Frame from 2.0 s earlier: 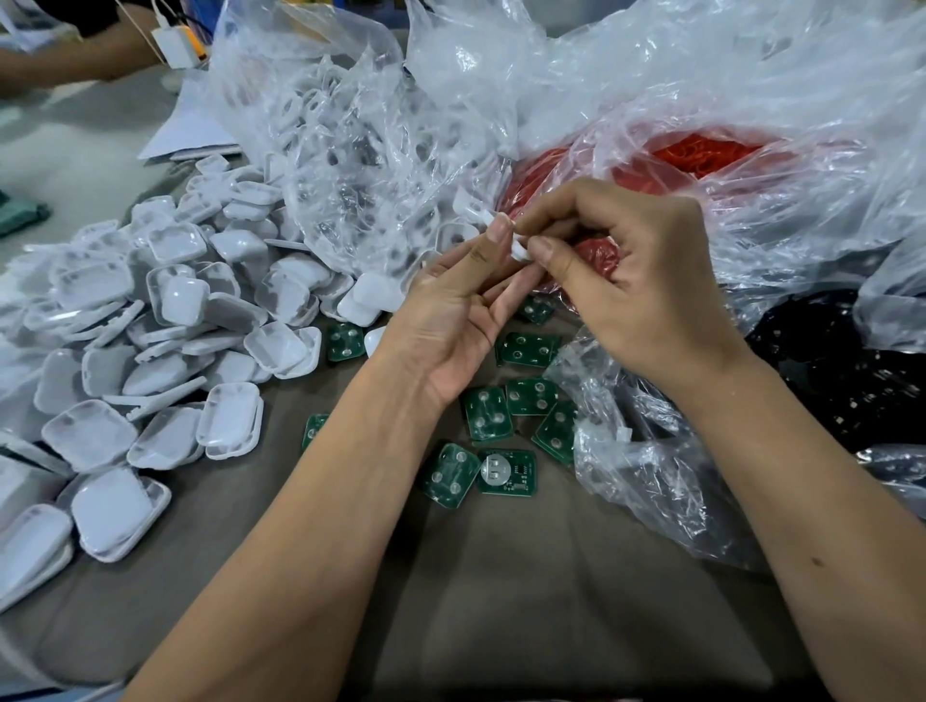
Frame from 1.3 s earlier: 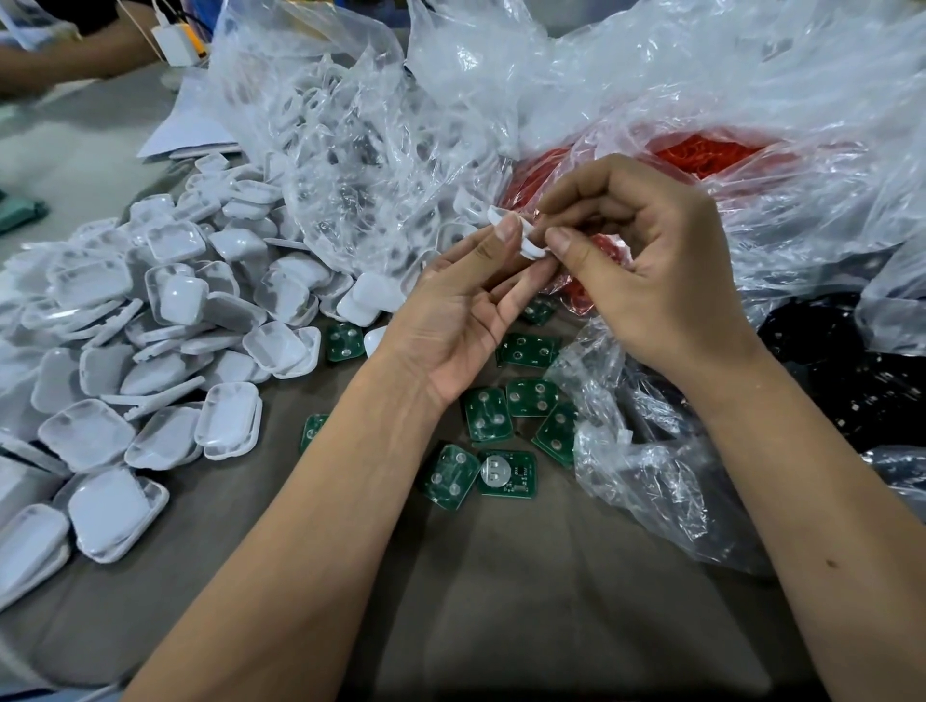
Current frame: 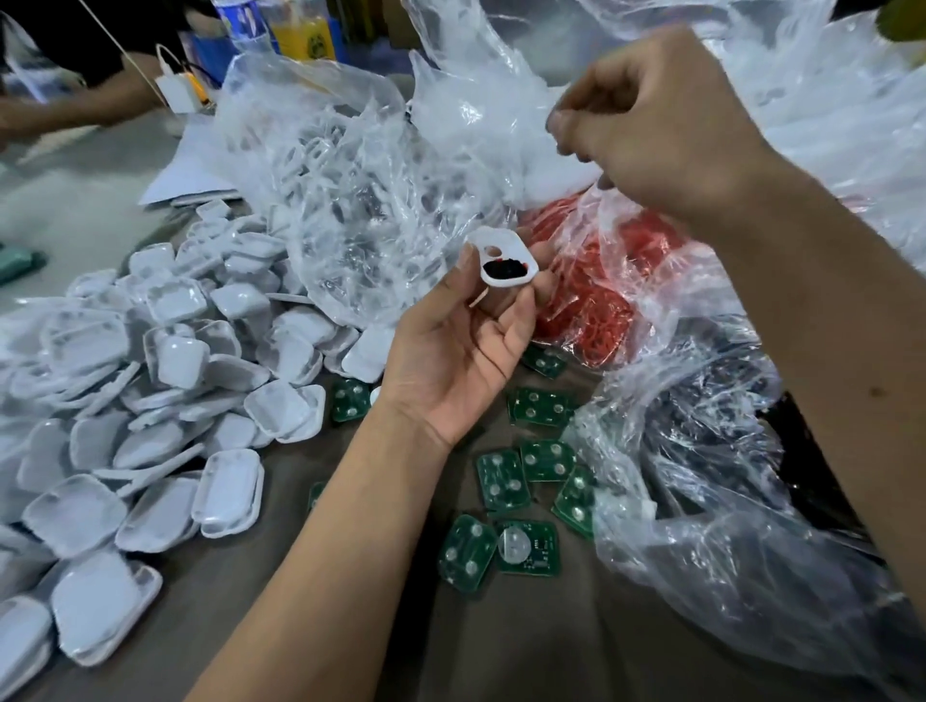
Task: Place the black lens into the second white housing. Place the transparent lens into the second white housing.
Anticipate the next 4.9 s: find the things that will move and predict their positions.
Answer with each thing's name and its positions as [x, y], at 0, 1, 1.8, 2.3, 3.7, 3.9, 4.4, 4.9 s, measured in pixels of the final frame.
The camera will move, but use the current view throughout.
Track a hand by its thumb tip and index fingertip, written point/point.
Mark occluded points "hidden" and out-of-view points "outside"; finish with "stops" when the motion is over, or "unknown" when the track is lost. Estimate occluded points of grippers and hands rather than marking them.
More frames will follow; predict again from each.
white plastic housing: [503, 256] [572, 273] [548, 271] [545, 287] [555, 327] [556, 328] [558, 319] [555, 318]
black oval lens: [505, 269] [572, 289] [550, 285] [545, 302] [555, 335] stops
small white round insert: hidden hidden hidden [581, 218] [553, 306] [554, 306] [578, 275] [587, 284]
left hand: [497, 252]/[539, 245] [566, 270]/[595, 264] [547, 265]/[566, 261] [529, 279]/[571, 276] [543, 310]/[576, 325] [543, 307]/[576, 323] [544, 308]/[585, 316] [540, 305]/[577, 313]
right hand: [560, 118]/[555, 126] [778, 155]/[765, 146] [816, 93]/[804, 91] [586, 233]/[575, 211] [565, 305]/[556, 296] [563, 303]/[553, 296] [583, 273]/[573, 259] [592, 284]/[587, 276]

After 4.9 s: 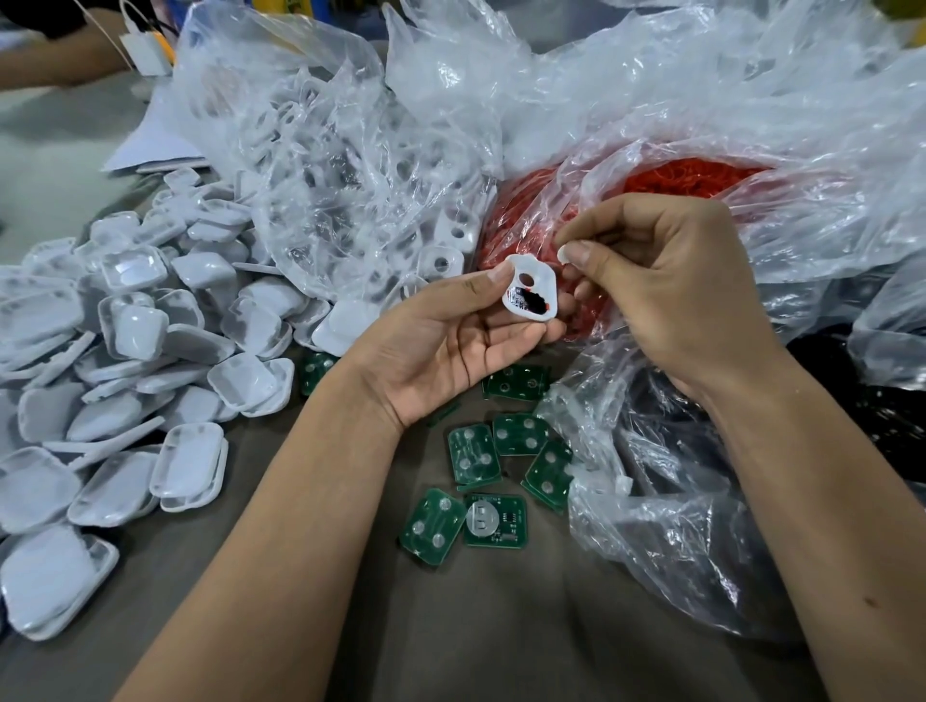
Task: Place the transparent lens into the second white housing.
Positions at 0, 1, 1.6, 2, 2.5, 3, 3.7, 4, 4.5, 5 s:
white plastic housing: [530, 288] [534, 297] [535, 300] [545, 304] [548, 292] [534, 270] [524, 269] [525, 267] [511, 246] [507, 245]
black oval lens: [532, 301] [534, 309] [535, 312] [544, 318] [551, 309] [534, 283] [527, 278] [526, 276] [512, 258] [508, 255]
small white round insert: [564, 255] [535, 277] [534, 281] [541, 287] [542, 277] [530, 258] hidden hidden hidden hidden
left hand: [515, 274]/[553, 283] [523, 284]/[555, 290] [522, 288]/[555, 294] [531, 296]/[566, 296] [529, 291]/[572, 278] [512, 265]/[555, 258] [509, 256]/[546, 256] [509, 256]/[544, 259] [487, 239]/[528, 241] [487, 238]/[521, 240]
right hand: [570, 254]/[565, 246] [539, 271]/[540, 267] [533, 282]/[553, 265] [541, 294]/[562, 260] [541, 277]/[562, 256] [575, 198]/[545, 241] [541, 238]/[536, 258] [540, 234]/[532, 254] [553, 110]/[526, 117] [535, 150]/[522, 149]

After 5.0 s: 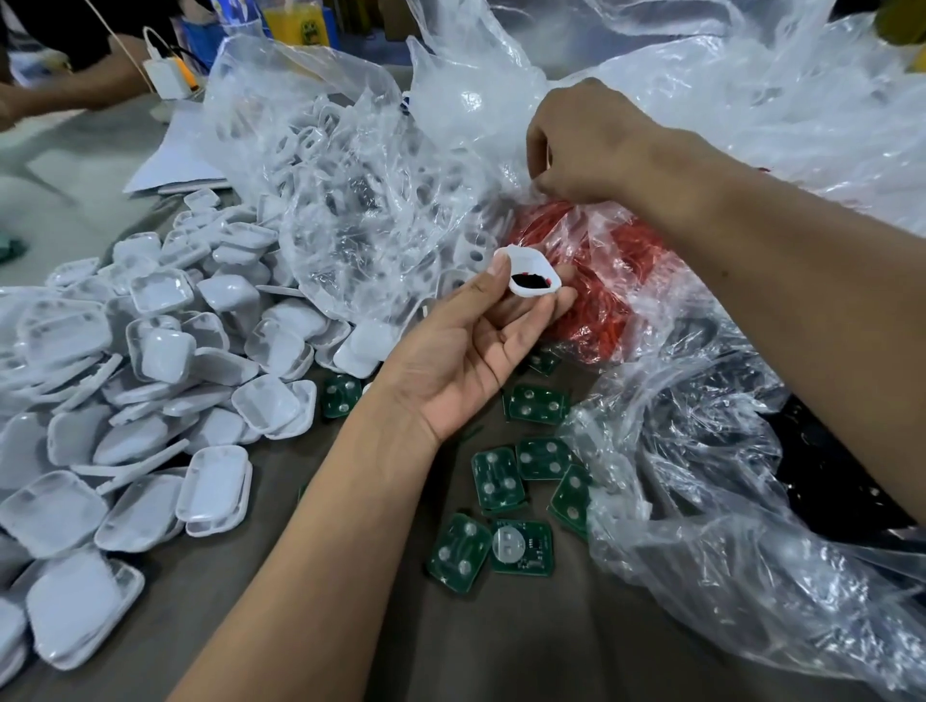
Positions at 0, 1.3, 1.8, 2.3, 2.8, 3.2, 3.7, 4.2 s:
white plastic housing: [530, 271] [517, 264] [517, 265] [510, 266] [493, 294] [505, 292] [513, 288] [535, 305]
black oval lens: [531, 281] [520, 274] [520, 275] [516, 276] [502, 304] [519, 299] [531, 291] [548, 315]
translucent rectangular lens: hidden hidden hidden [557, 250] [574, 265] [588, 281] [544, 260] [549, 285]
left hand: [511, 265]/[542, 265] [501, 258]/[522, 255] [498, 256]/[520, 252] [499, 264]/[510, 260] [487, 298]/[502, 274] [508, 308]/[509, 271] [528, 311]/[511, 259] [551, 346]/[534, 282]
right hand: [552, 175]/[539, 174] [538, 130]/[558, 112] [551, 100]/[580, 103] [567, 262]/[571, 224] [574, 279]/[606, 281] [578, 257]/[614, 275] [568, 268]/[575, 248] [573, 274]/[580, 273]

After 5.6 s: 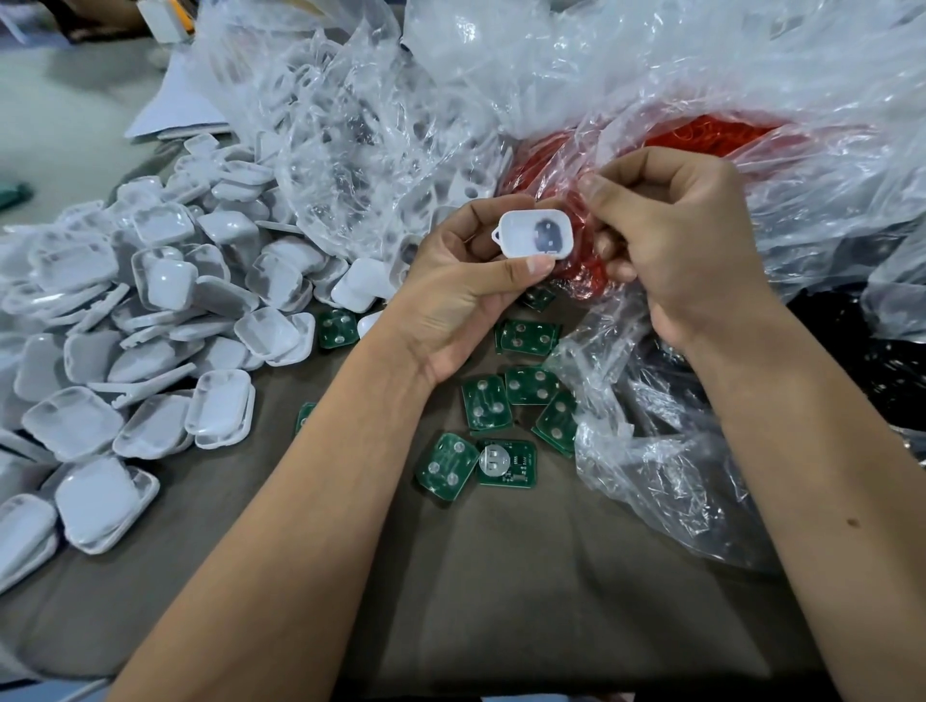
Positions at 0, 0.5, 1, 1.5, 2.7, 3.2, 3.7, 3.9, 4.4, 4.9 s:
white plastic housing: [534, 234] [519, 200] [535, 230] [539, 238] [537, 228] [532, 224] [528, 219] [526, 220] [519, 210] [465, 181]
black oval lens: [547, 234] [541, 240] [534, 246] [540, 255] [537, 246] [533, 242] [529, 239] [529, 239] [520, 226] hidden
translucent rectangular lens: [534, 233] [520, 199] [535, 230] [541, 240] [537, 228] [532, 224] [528, 219] [526, 219] [519, 210] [466, 180]
left hand: [545, 274]/[537, 216] [511, 209]/[539, 186] [517, 232]/[558, 225] [529, 245]/[566, 232] [532, 240]/[570, 217] [533, 239]/[568, 209] [527, 236]/[562, 209] [525, 234]/[560, 209] [512, 217]/[550, 194] [452, 186]/[482, 165]
right hand: [582, 189]/[589, 202] [583, 169]/[584, 188] [560, 214]/[566, 206] [548, 239]/[555, 233] [581, 174]/[575, 176] [569, 186]/[558, 198] [561, 177]/[537, 201] [559, 180]/[537, 199] [575, 152]/[553, 179] [515, 352]/[510, 314]

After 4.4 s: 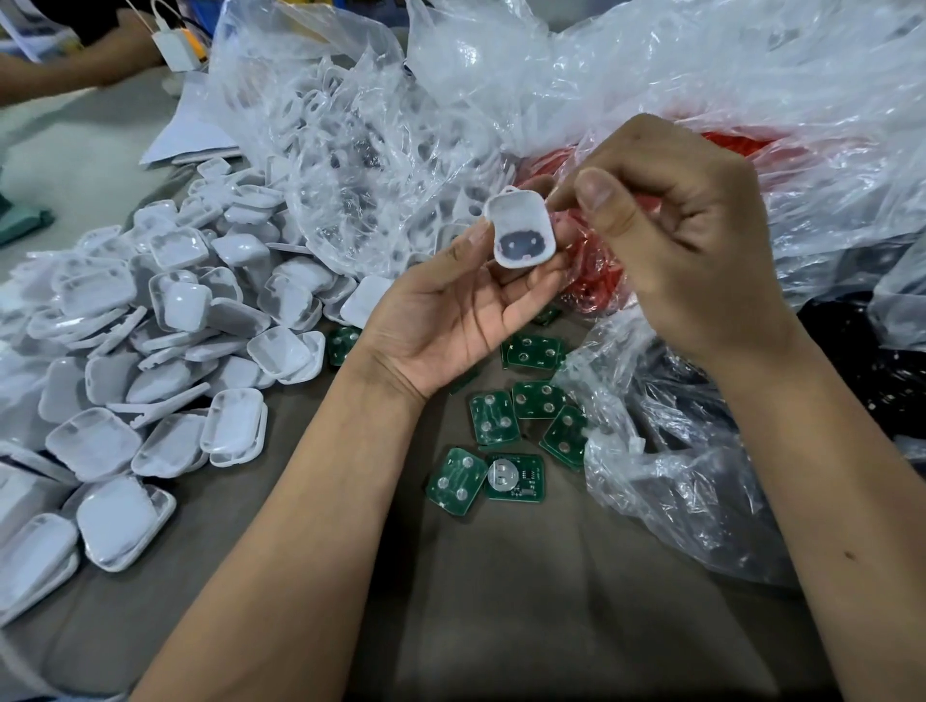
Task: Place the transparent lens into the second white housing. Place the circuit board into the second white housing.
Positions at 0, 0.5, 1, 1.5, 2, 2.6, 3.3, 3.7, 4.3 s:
white plastic housing: [521, 229] [468, 202] [483, 209] [474, 200] [467, 200] [493, 219] [528, 236] [536, 240] [537, 239]
translucent rectangular lens: [521, 229] [470, 200] [484, 206] [476, 197] [468, 197] [495, 217] [525, 235] hidden hidden
green circuit board: [457, 481] [457, 481] [457, 481] [457, 481] [472, 407] [617, 179] [561, 215] [552, 222] [548, 223]
green circuit board: [534, 352] [533, 354] [556, 322] stops
left hand: [514, 237]/[551, 213] [455, 207]/[484, 186] [481, 227]/[485, 193] [480, 225]/[477, 187] [465, 219]/[469, 191] [501, 255]/[490, 199] [561, 263]/[513, 234] [571, 269]/[517, 233] [570, 269]/[516, 233]
right hand: [574, 175]/[554, 200] [520, 367]/[515, 329] [552, 240]/[545, 243] [462, 438]/[459, 401] [481, 424]/[492, 397] [636, 141]/[642, 183] [565, 202]/[577, 200] [557, 198]/[577, 203] [554, 200]/[573, 204]

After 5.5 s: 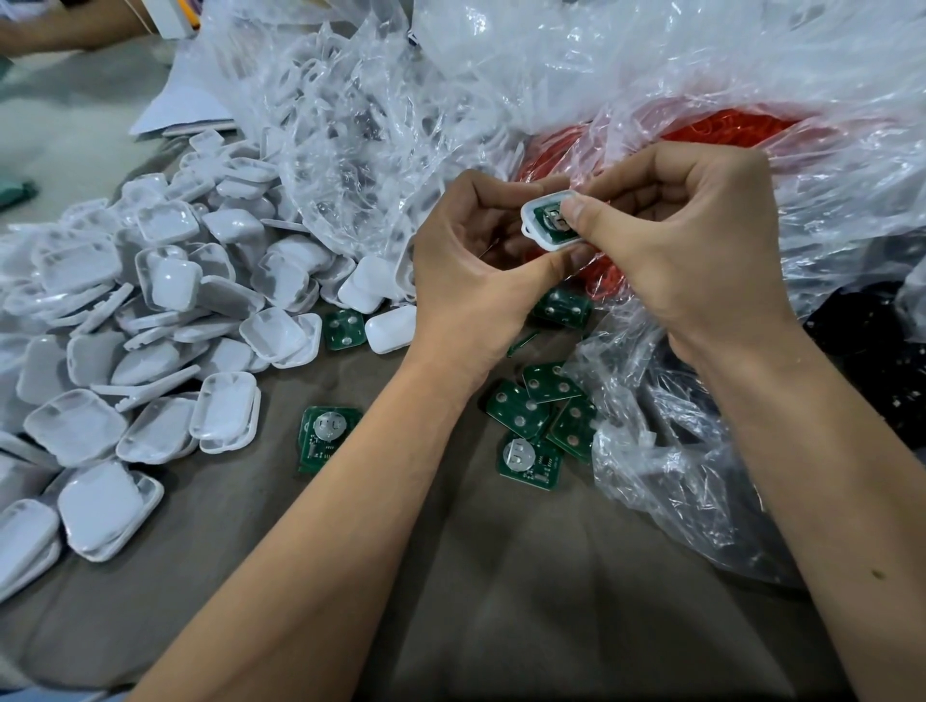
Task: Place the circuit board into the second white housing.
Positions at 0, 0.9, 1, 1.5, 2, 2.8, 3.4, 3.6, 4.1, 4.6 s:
white plastic housing: [553, 220] [540, 206] [544, 215] [547, 227] [549, 230] [548, 231] [548, 234] [550, 232] [554, 229] [558, 224]
green circuit board: [556, 220] [539, 206] [541, 218] [549, 229] [550, 233] [550, 233] [551, 235] [551, 235] [555, 232] [558, 227]
left hand: [584, 257]/[534, 216] [520, 211]/[572, 199] [526, 222]/[565, 205] [531, 229]/[567, 216] [538, 230]/[569, 218] [537, 226]/[567, 220] [545, 232]/[569, 223] [542, 231]/[570, 224] [533, 229]/[573, 221] [544, 234]/[581, 218]
right hand: [563, 200]/[582, 201] [585, 171]/[582, 156] [575, 186]/[576, 170] [556, 215]/[563, 194] [558, 219]/[567, 204] [560, 219]/[575, 208] [562, 228]/[574, 219] [560, 226]/[572, 217] [555, 226]/[575, 209] [569, 202]/[575, 198]

